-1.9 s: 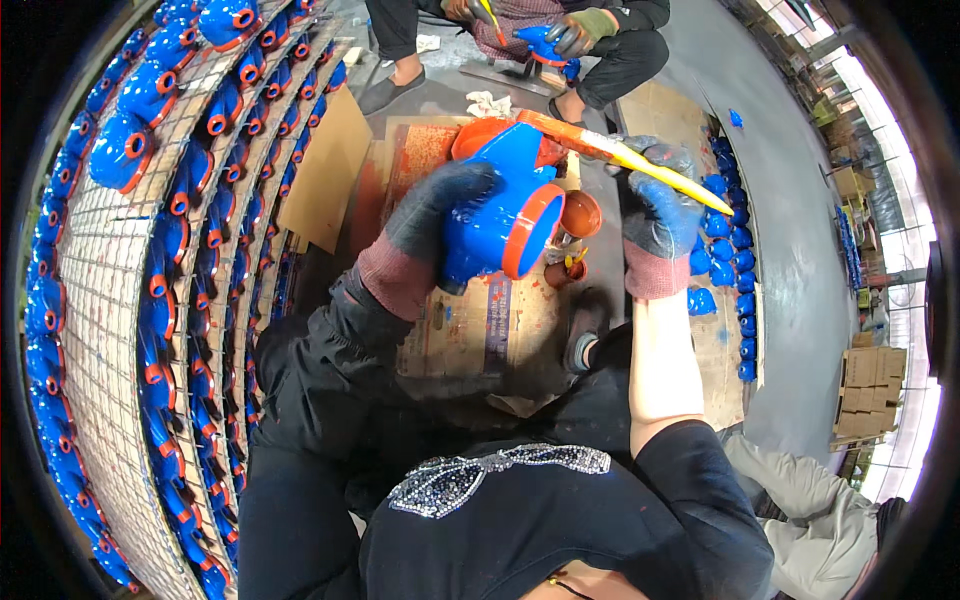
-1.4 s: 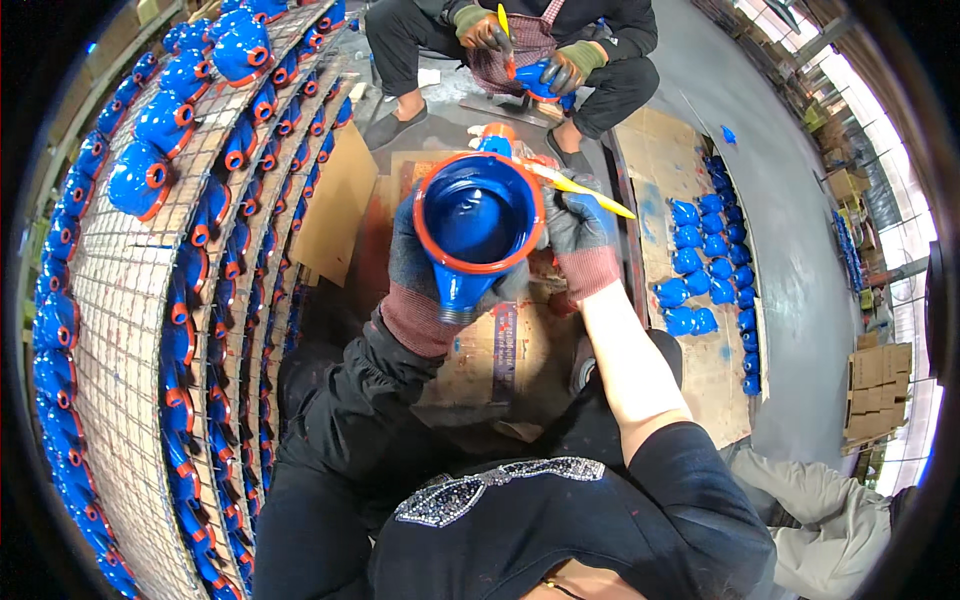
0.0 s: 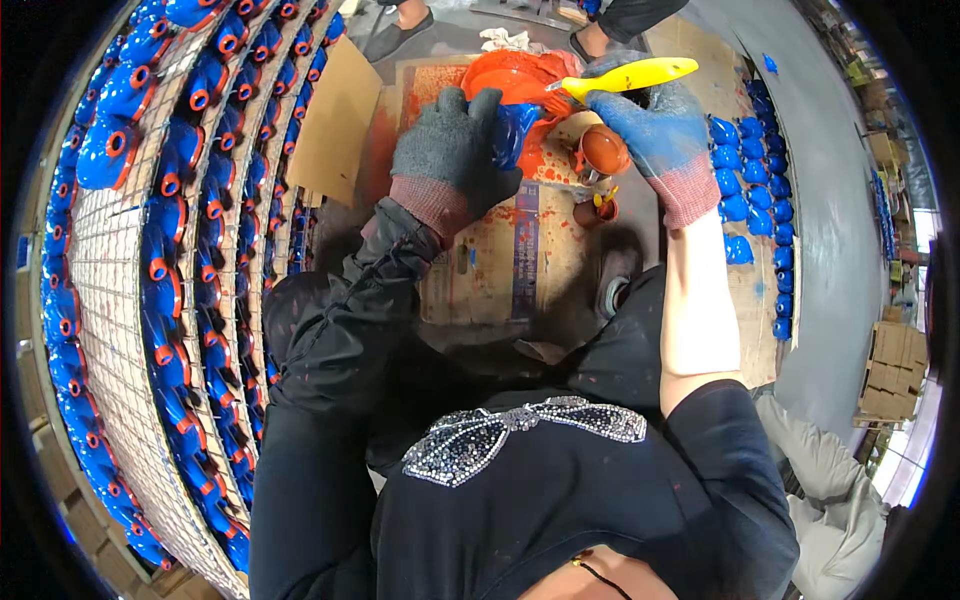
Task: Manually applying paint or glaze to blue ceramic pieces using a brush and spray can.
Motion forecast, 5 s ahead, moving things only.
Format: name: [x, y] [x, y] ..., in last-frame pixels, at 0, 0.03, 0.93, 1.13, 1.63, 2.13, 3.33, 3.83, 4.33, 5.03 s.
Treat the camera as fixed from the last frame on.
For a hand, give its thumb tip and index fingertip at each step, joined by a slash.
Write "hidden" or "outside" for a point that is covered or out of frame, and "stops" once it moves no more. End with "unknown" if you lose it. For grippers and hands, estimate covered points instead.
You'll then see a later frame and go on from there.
yellow-handled paintbrush: [612, 81] [614, 83] [631, 94] [637, 80] [608, 260] [600, 311] [540, 209] [510, 221] [623, 225] [93, 294]
blue ceramic piece with two spouts: [502, 138] [504, 137] [506, 161] [511, 149] [446, 73] [477, 82] [81, 373] [83, 394] [81, 377] [81, 377]
left hand: [510, 167]/[492, 104] [510, 166]/[491, 104] [389, 107]/[486, 84] [397, 99]/[509, 87] [351, 30]/[451, 11] [361, 49]/[461, 2] [79, 350]/[58, 345] [70, 374]/[57, 374] [450, 300]/[446, 248] [422, 153]/[433, 145]
right hand: [588, 97]/[597, 77] [587, 99]/[597, 79] [634, 108]/[641, 86] [645, 105]/[649, 72] [637, 299]/[661, 268] [596, 348]/[606, 334] [556, 216]/[547, 204] [525, 225]/[517, 212] [610, 227]/[609, 216] [89, 305]/[83, 265]

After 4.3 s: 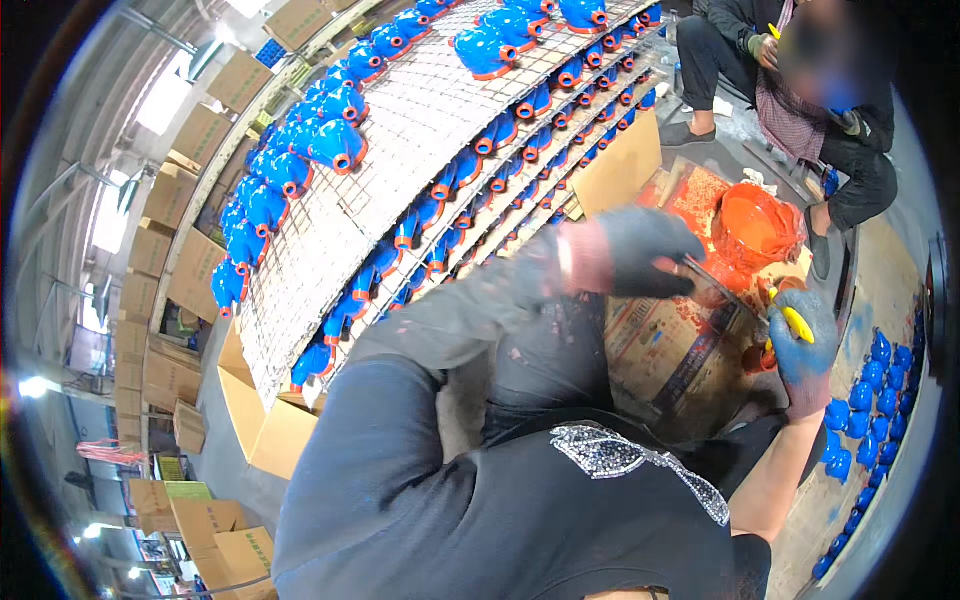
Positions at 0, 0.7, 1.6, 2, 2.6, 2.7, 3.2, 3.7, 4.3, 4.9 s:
yellow-handled paintbrush: [789, 315] [515, 95] [360, 129] [385, 121] [879, 349] [877, 398] [833, 464] [826, 443] [803, 477] [883, 390]
blue ceramic piece with two spouts: [827, 444] [827, 444] [827, 444] [827, 444] [827, 444] [827, 444] [827, 444] [820, 451] [813, 460] [855, 374]
left hand: [681, 287]/[695, 259] [691, 215]/[697, 217] [607, 181]/[609, 181] [596, 200]/[603, 194] [668, 217]/[677, 217] [693, 221]/[699, 222] [766, 288]/[769, 291] [740, 320]/[742, 320] [738, 343]/[739, 339] [797, 328]/[816, 300]
right hand: [781, 314]/[784, 303] [525, 94]/[514, 79] [357, 128]/[358, 121] [371, 140]/[371, 129] [861, 339]/[879, 312] [868, 386]/[886, 370] [831, 453]/[838, 452] [819, 427]/[828, 434] [799, 467]/[806, 466] [867, 390]/[870, 378]

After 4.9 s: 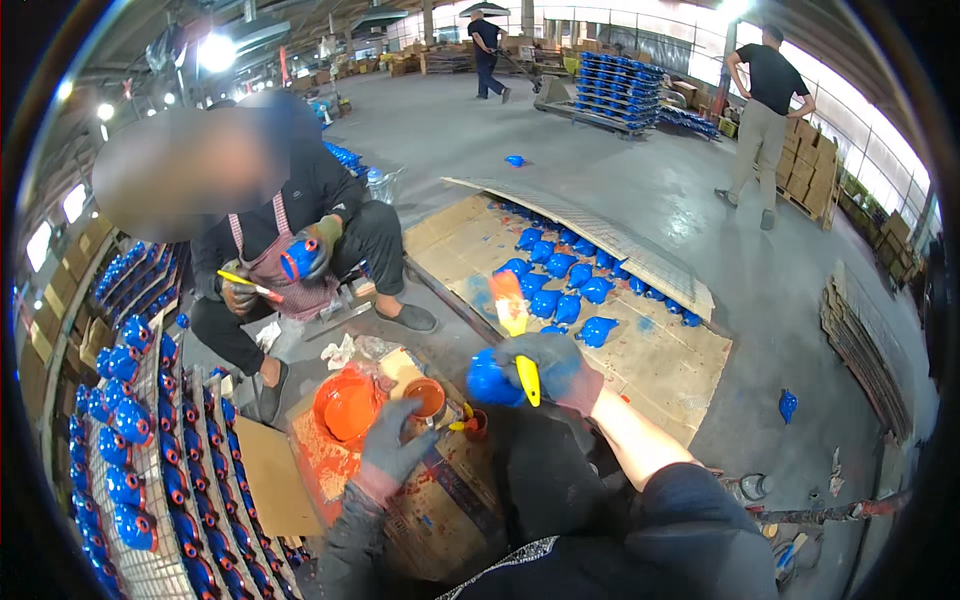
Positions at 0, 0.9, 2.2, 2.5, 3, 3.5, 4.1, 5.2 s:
yellow-handled paintbrush: [519, 342] [341, 384] [344, 352] [342, 364] [338, 380] [360, 361] [353, 339] [335, 391]
blue ceramic piece with two spouts: [494, 378] [235, 436] [327, 417] [298, 416] [287, 436] [284, 448] [321, 430] [284, 444]
left hand: [432, 437]/[417, 405] [194, 448]/[218, 405] [350, 437]/[310, 404] [329, 420]/[282, 398] [253, 438]/[288, 410] [244, 452]/[294, 422] [345, 447]/[298, 418] [276, 440]/[277, 416]
right hand: [512, 366]/[501, 361] [339, 396]/[341, 386] [335, 371]/[332, 343] [338, 377]/[333, 348] [353, 391]/[348, 368] [368, 372]/[362, 353] [352, 351]/[347, 331] [338, 403]/[330, 383]

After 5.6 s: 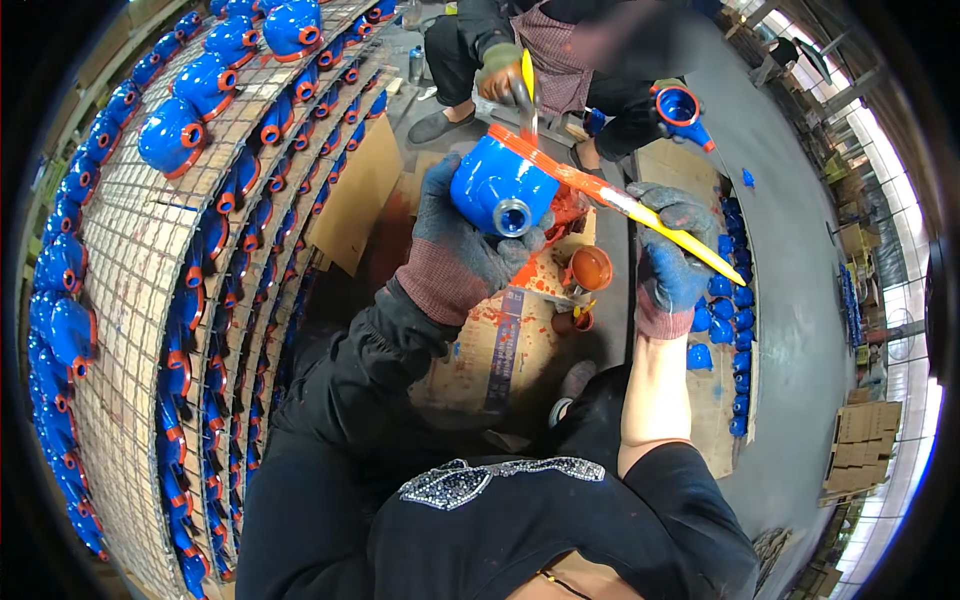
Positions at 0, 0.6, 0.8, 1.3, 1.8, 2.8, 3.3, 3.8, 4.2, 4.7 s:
yellow-handled paintbrush: [633, 210] [587, 201] [549, 205] [539, 219] [607, 203] [645, 207] [638, 207] [601, 197] [532, 226] [646, 191]
blue ceramic piece with two spouts: [504, 186] [475, 183] [457, 181] [447, 177] [495, 210] [541, 228] [545, 240] [543, 163] [492, 185] [541, 217]
left hand: [458, 153]/[521, 161] [430, 150]/[485, 148] [415, 149]/[466, 144] [409, 147]/[447, 147] [509, 196]/[492, 179] [557, 248]/[544, 203] [498, 178]/[555, 190] [476, 156]/[505, 138] [444, 150]/[506, 154] [539, 253]/[529, 185]
right hand: [640, 229]/[662, 221] [582, 210]/[584, 198] [553, 213]/[550, 206] [536, 236]/[537, 229] [596, 213]/[598, 204] [637, 213]/[647, 196] [651, 230]/[654, 207] [572, 204]/[572, 193] [534, 239]/[533, 232] [637, 200]/[640, 187]

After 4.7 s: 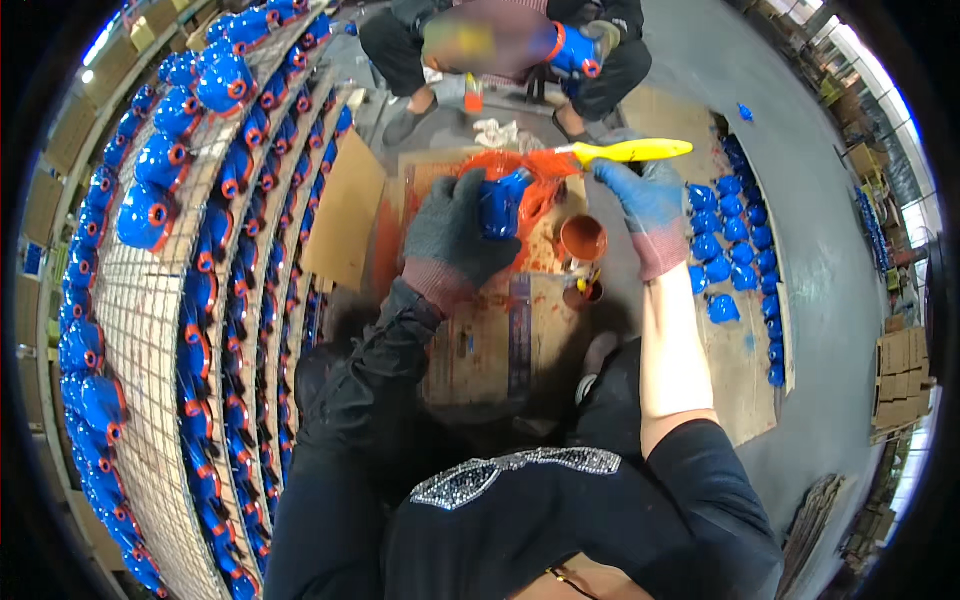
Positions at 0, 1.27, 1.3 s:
blue ceramic piece with two spouts: [501, 206] [508, 226] [508, 225]
left hand: [507, 243]/[481, 176] [448, 179]/[506, 171] [441, 179]/[502, 170]
right hand: [594, 165]/[596, 150] [617, 192]/[624, 171] [613, 191]/[622, 172]

